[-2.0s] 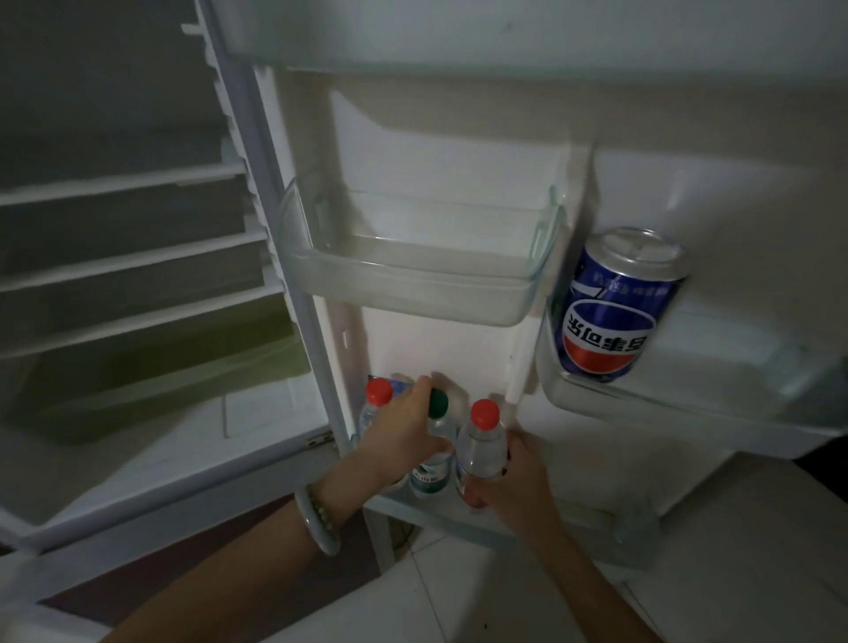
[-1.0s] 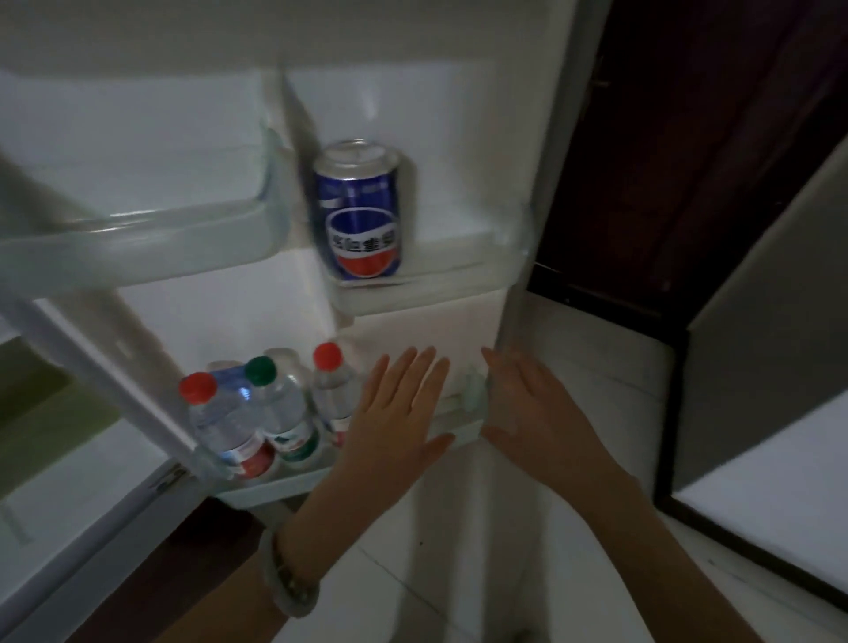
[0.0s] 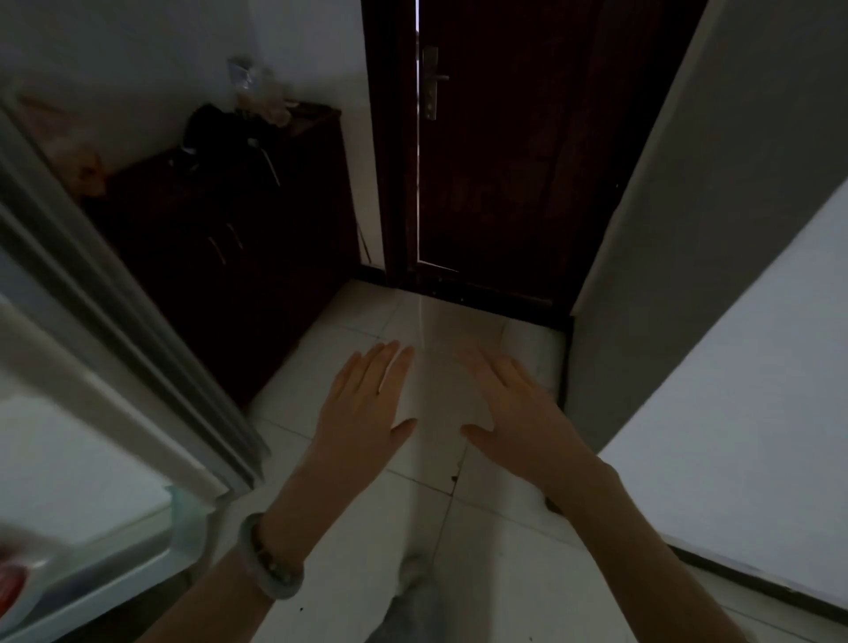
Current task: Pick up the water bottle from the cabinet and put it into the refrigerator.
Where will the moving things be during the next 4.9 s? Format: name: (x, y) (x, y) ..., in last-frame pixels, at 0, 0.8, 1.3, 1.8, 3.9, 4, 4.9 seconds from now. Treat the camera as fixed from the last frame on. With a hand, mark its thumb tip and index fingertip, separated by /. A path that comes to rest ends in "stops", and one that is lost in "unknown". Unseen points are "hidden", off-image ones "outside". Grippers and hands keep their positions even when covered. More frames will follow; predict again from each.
orange bag with white handles: (56, 148) (56, 148) (56, 148) (56, 148) (32, 190) (35, 179) (46, 189)
left hand: (411, 427)/(402, 352) (354, 243)/(325, 200) (317, 215)/(281, 179) (194, 196)/(148, 163) outside outside outside
right hand: (456, 422)/(457, 338) (375, 230)/(362, 184) (334, 190)/(306, 155) (215, 163)/(182, 126) (35, 117)/outside (27, 112)/outside unknown

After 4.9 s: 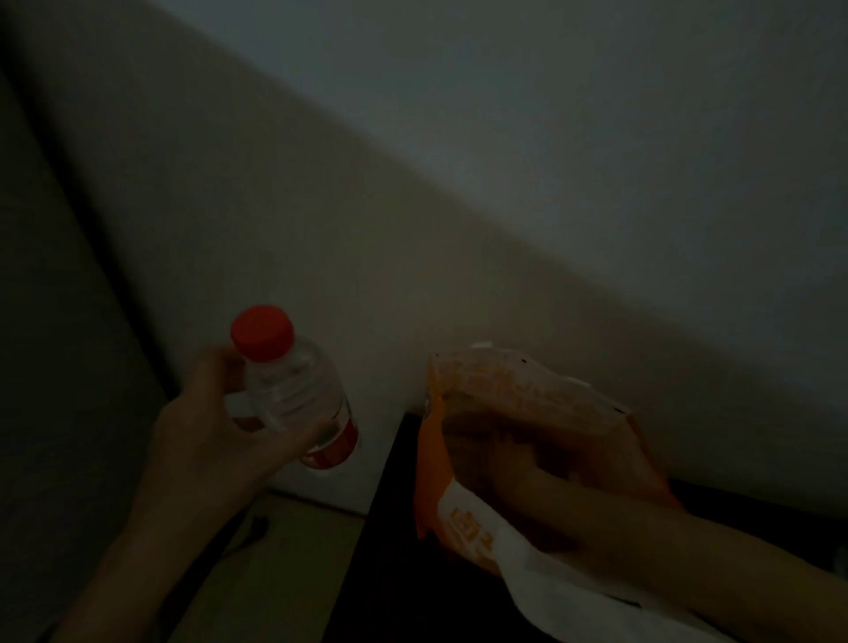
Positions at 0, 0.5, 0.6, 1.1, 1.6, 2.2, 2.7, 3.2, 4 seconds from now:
red-capped water bottle: (299, 394) (317, 403) (316, 406) (326, 504) hidden hidden hidden hidden hidden
white-capped water bottle: hidden (546, 449) (526, 437) (615, 351) hidden hidden hidden hidden hidden
left hand: (341, 421)/(273, 355) (354, 428)/(310, 368) (354, 428)/(313, 370) (392, 531)/(305, 435) unknown

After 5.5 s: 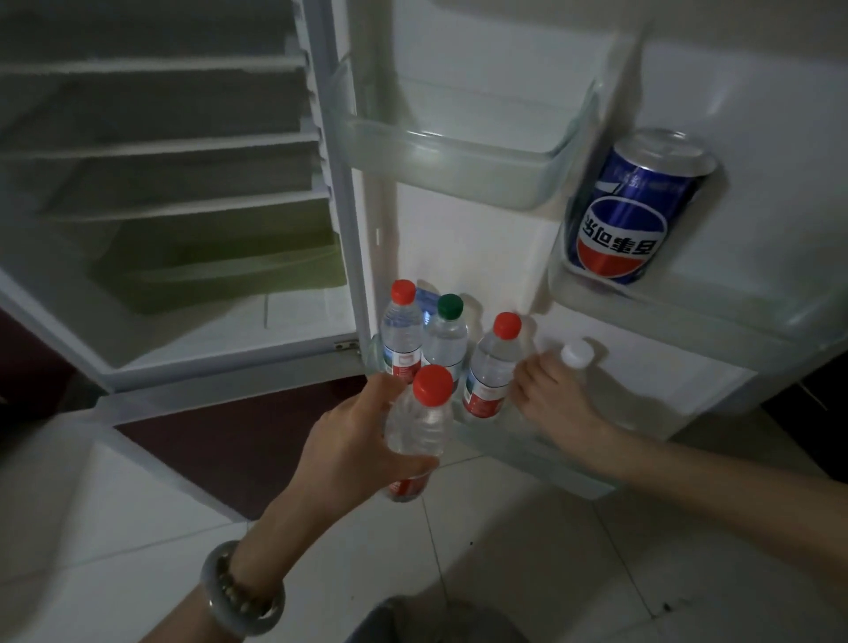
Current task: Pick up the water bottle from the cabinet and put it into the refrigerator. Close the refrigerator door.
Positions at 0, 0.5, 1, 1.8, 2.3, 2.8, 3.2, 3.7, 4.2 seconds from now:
red-capped water bottle: (417, 435) (442, 427) (538, 435) (569, 402) (556, 397) (546, 390) stops
white-capped water bottle: (546, 394) (539, 388) (529, 387) stops
refrigerator door: (563, 232) (563, 232) (563, 232) (563, 232) (563, 232) (563, 232) (563, 232) (563, 232) (526, 364)
left hand: (444, 462)/(415, 385) (446, 456)/(431, 373) (552, 475)/(540, 390) (509, 433)/(503, 392) (548, 466)/(548, 417) (599, 518)/(606, 454) (585, 526)/(592, 465) (516, 591)/(542, 521) outside/(397, 612)
right hand: (564, 413)/(550, 394) (538, 405)/(526, 373) (512, 481)/(542, 394) (567, 421)/(591, 385) (566, 431)/(614, 385) (729, 456)/(726, 428) (719, 497)/(701, 466) outside/(691, 588) outside

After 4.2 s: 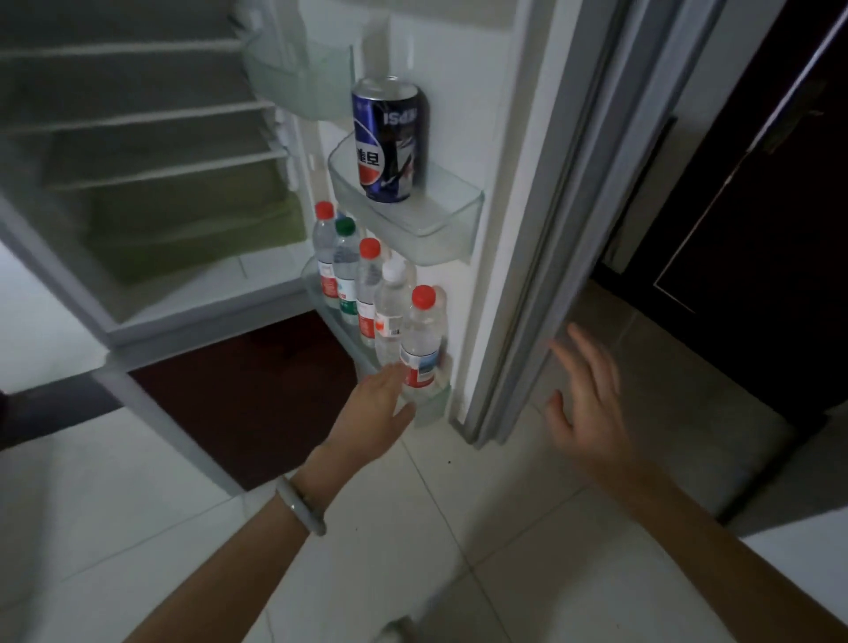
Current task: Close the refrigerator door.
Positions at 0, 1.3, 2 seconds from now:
refrigerator door: (457, 199) (153, 146) (149, 91)
left hand: (415, 403)/(411, 363) (40, 405)/outside outside
right hand: (563, 385)/(556, 337) (120, 377)/(54, 309) (71, 287)/outside

